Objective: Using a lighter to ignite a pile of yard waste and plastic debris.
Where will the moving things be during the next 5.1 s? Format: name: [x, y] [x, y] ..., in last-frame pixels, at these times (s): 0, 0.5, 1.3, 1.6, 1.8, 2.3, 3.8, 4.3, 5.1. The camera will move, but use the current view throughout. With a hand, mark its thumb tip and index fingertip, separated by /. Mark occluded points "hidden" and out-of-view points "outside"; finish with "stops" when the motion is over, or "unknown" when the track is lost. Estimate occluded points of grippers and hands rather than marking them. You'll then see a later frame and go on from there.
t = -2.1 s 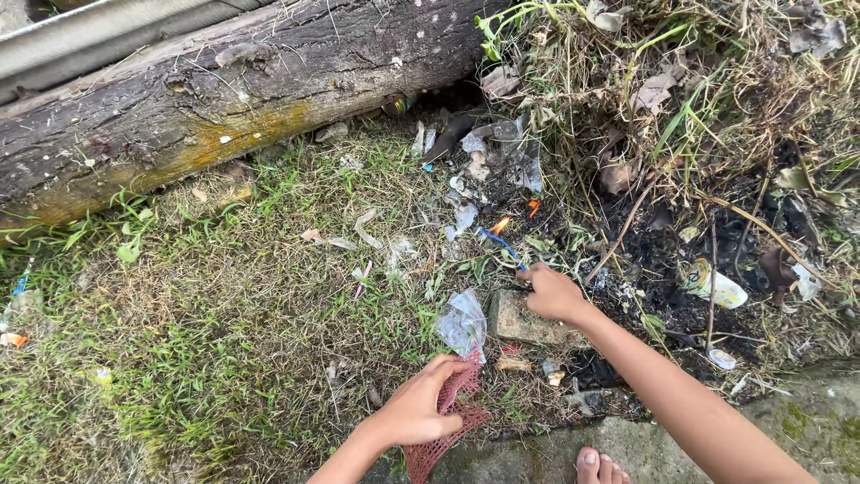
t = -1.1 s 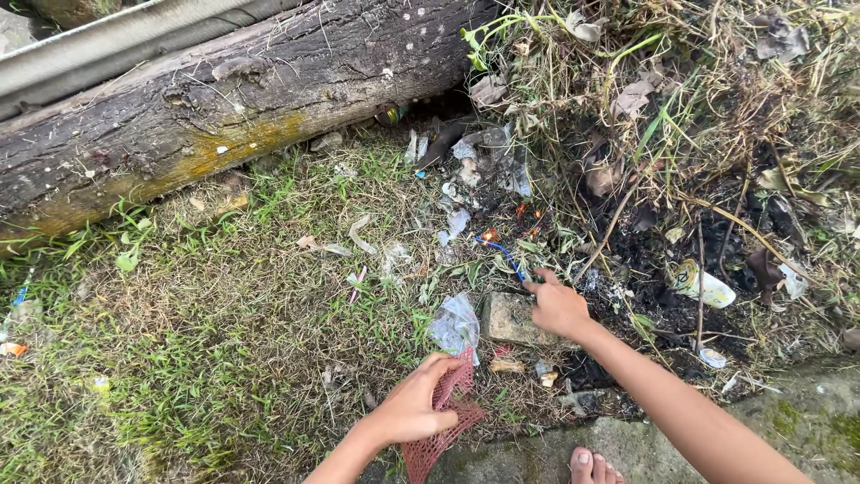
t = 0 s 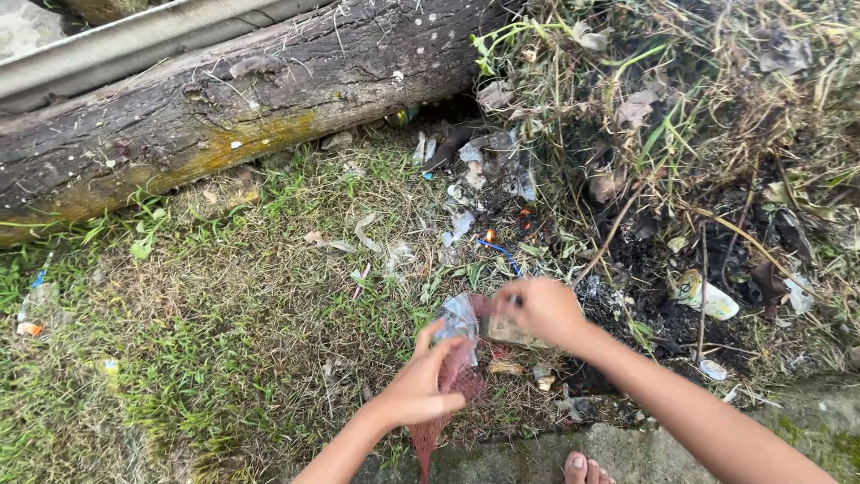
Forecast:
large pink plastic mesh piece: [443, 397] [433, 384] [424, 391] [425, 389] [425, 387] [427, 386] [429, 383] [432, 378] [438, 361]
small pink mesh scrap: [484, 307] [500, 240] [508, 248] [508, 247] [506, 246] [508, 247] [506, 228] [524, 180] [599, 13]
small black lighter: [516, 300] hidden hidden hidden hidden hidden hidden [577, 181] outside
left hand: [458, 401]/[459, 338] [443, 393]/[438, 330] [433, 398]/[433, 333] [436, 396]/[433, 332] [437, 395]/[433, 331] [438, 395]/[432, 330] [439, 392]/[435, 329] [443, 386]/[440, 319] [444, 371]/[440, 305]
right hand: [501, 304]/[497, 300] [503, 255]/[505, 251] [531, 253]/[517, 241] [529, 252]/[516, 241] [527, 250]/[514, 241] [528, 252]/[515, 242] [525, 243]/[518, 231] [549, 184]/[554, 182] outside

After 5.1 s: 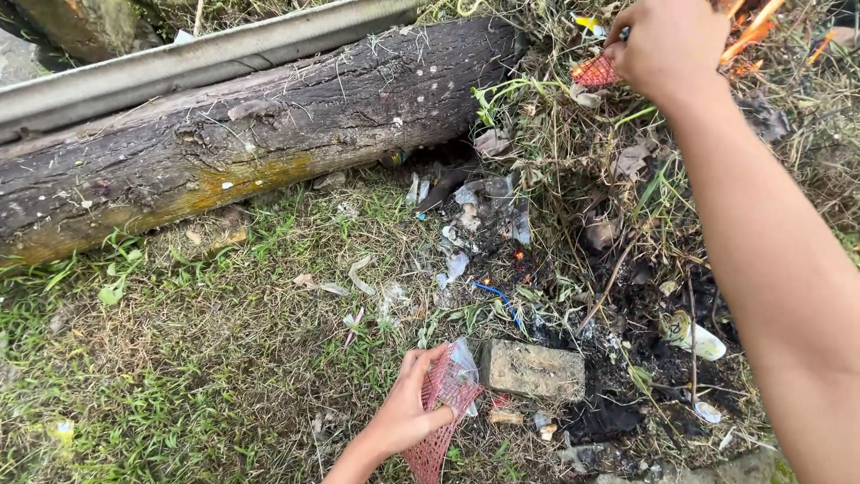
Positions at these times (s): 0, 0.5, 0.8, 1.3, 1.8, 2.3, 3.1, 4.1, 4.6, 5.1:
large pink plastic mesh piece: [443, 406] [444, 403] [445, 402] [467, 409] [507, 364] [520, 406] [497, 373] [536, 304] outside [745, 298]
small pink mesh scrap: [595, 71] [566, 127] stops
small black lighter: [625, 34] [657, 22] [686, 11] [647, 244] [571, 348] [580, 373] [572, 379] [641, 338] outside outside
left hand: [451, 417]/[443, 346] [454, 415]/[443, 346] [454, 413]/[445, 344] [473, 383]/[448, 322] [504, 350]/[442, 278] [517, 416]/[498, 323] [464, 343]/[473, 334] [499, 361]/[472, 315] [535, 396]/[531, 358] [477, 430]/[467, 405]
right hand: [611, 51]/[614, 47] [605, 45]/[612, 37] [656, 24]/[663, 7] [609, 230]/[611, 224] [539, 346]/[538, 314] [547, 378]/[540, 371] [540, 398]/[539, 395] [593, 342]/[594, 336] outside [801, 365]/[811, 353]

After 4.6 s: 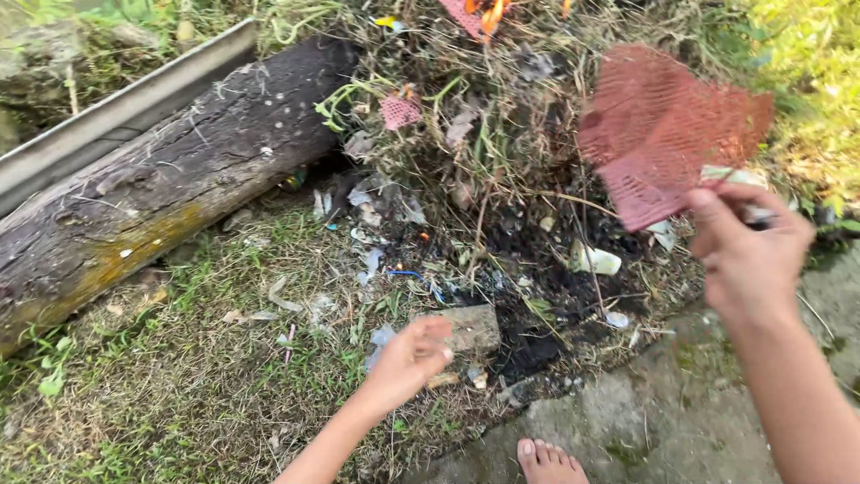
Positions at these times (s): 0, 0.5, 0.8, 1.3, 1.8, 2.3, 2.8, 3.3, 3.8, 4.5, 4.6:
large pink plastic mesh piece: [665, 132] [593, 219] [435, 301] [358, 341] [418, 336] [558, 410] [556, 381] [530, 333] [464, 304] [413, 348] [409, 359]
dark curved wooden stick: [341, 195] [341, 195] [341, 195] [341, 195] [341, 195] [341, 195] [340, 175] [281, 232] [305, 321] [331, 370] [325, 359]
small black lighter: [757, 215] [701, 266] [535, 312] [424, 346] [492, 343] [578, 389] [675, 441] [640, 364] [528, 341] [476, 366] [470, 374]
left hand: [449, 356]/[447, 324] [422, 403]/[415, 384] [371, 385]/[368, 371] [277, 394]/[265, 371] [324, 238]/[321, 223] [376, 244]/[356, 231] [344, 208]/[325, 202] [267, 292]/[249, 285] [268, 388]/[257, 381] [313, 430]/[294, 413] [336, 414]/[296, 383]
right hand: [697, 202]/[713, 199] [646, 264]/[652, 252] [494, 324]/[498, 311] [396, 353]/[402, 352] [470, 351]/[470, 343] [633, 470]/[632, 452] [684, 426]/[683, 420] [591, 368]/[600, 359] [500, 332]/[506, 328] [451, 367]/[458, 368] [445, 375]/[452, 377]

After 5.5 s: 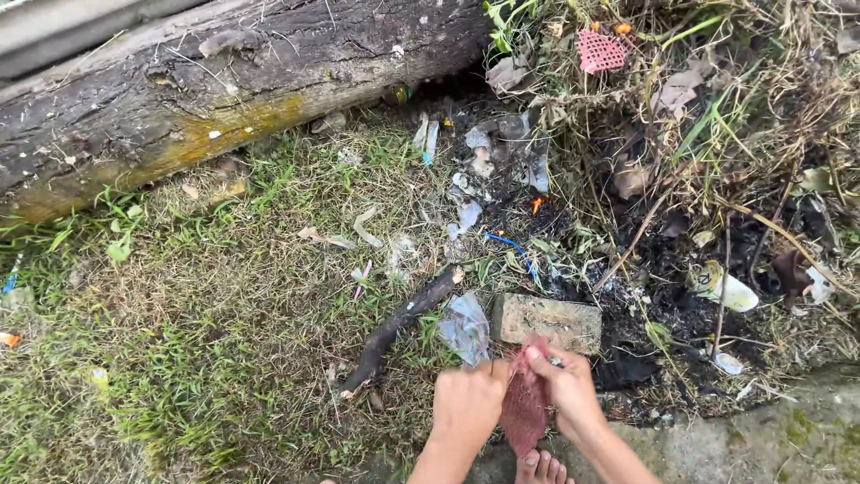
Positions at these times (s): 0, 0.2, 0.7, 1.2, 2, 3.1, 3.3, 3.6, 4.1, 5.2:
large pink plastic mesh piece: [525, 398] [511, 405] [501, 401] [468, 399] [256, 324] stops
small pink mesh scrap: hidden hidden hidden [480, 243] [520, 244] [518, 239] [518, 239] [518, 238] [519, 239] [537, 267]
dark curved wooden stick: [398, 321] [398, 321] [398, 321] [398, 321] [412, 316] [439, 294] [441, 293] [444, 292] [446, 292] [462, 298]
small black lighter: [555, 362] [535, 363] [528, 349] [507, 251] [542, 260] [548, 254] [547, 254] [547, 254] [550, 256] [566, 331]
left hand: [497, 378]/[495, 378] [482, 396]/[480, 389] [483, 379]/[457, 384] [430, 358]/[415, 382] [384, 361]/[339, 346] [427, 346]/[397, 325] [429, 347]/[399, 325] [433, 344]/[404, 323] [436, 344]/[407, 325] [446, 352]/[414, 328]
right hand: [530, 351]/[523, 356] [514, 357]/[509, 361] [492, 356]/[489, 355] [480, 240]/[468, 242] [523, 254]/[535, 257] [534, 247]/[535, 243] [533, 247]/[534, 243] [531, 245]/[534, 242] [534, 249]/[535, 244] [558, 314]/[557, 307]

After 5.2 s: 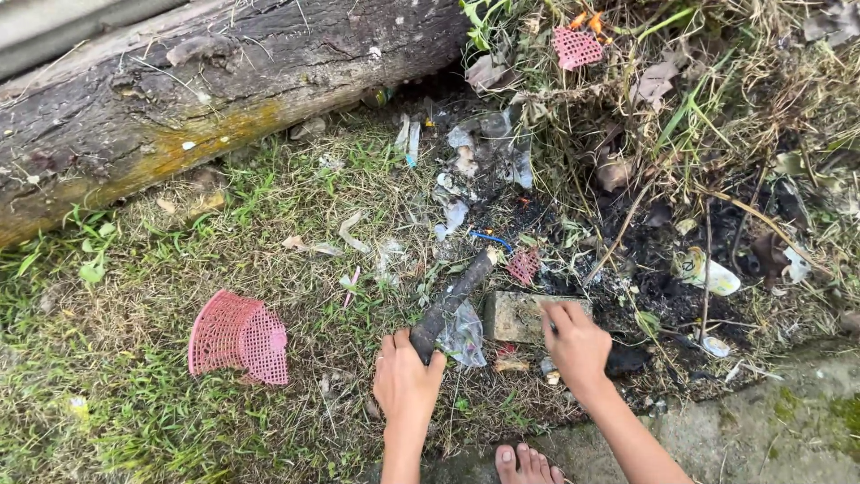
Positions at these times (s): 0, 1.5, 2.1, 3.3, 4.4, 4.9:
small pink mesh scrap: [523, 265] [507, 267] [499, 242] [496, 243] [488, 248] [489, 248]
dark curved wooden stick: [450, 300] [436, 296] [429, 294] [435, 291] [455, 292] [460, 294]
left hand: [437, 355]/[403, 333] [423, 352]/[389, 333] [420, 348]/[388, 332] [432, 342]/[398, 328] [453, 346]/[423, 333] [459, 348]/[428, 336]
right hand: [545, 310]/[544, 304] [523, 288]/[522, 277] [523, 248]/[512, 247] [517, 256]/[508, 251] [505, 273]/[498, 264] [501, 268]/[499, 262]

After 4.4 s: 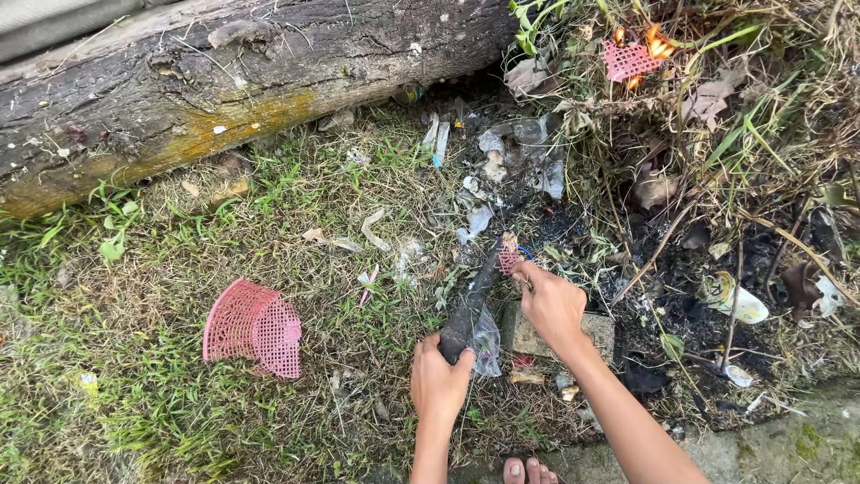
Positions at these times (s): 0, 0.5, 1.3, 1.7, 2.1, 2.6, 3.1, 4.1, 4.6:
small pink mesh scrap: [509, 257] [511, 256] [512, 251] [505, 249] [491, 243] [500, 244] stops
dark curved wooden stick: [473, 298] [477, 300] [480, 302] [476, 297] [460, 283] [467, 281] stops
small black lighter: hidden hidden hidden [544, 309] [570, 353] [581, 361] stops
left hand: [467, 353]/[437, 338] [473, 356]/[442, 340] [479, 357]/[447, 342] [476, 349]/[448, 339] [459, 333]/[429, 321] [466, 333]/[434, 318] stops
right hand: [524, 283]/[518, 273] [520, 277]/[519, 272] [515, 270]/[516, 266] [523, 300]/[542, 287] [550, 338]/[567, 324] [562, 348]/[576, 335] stops

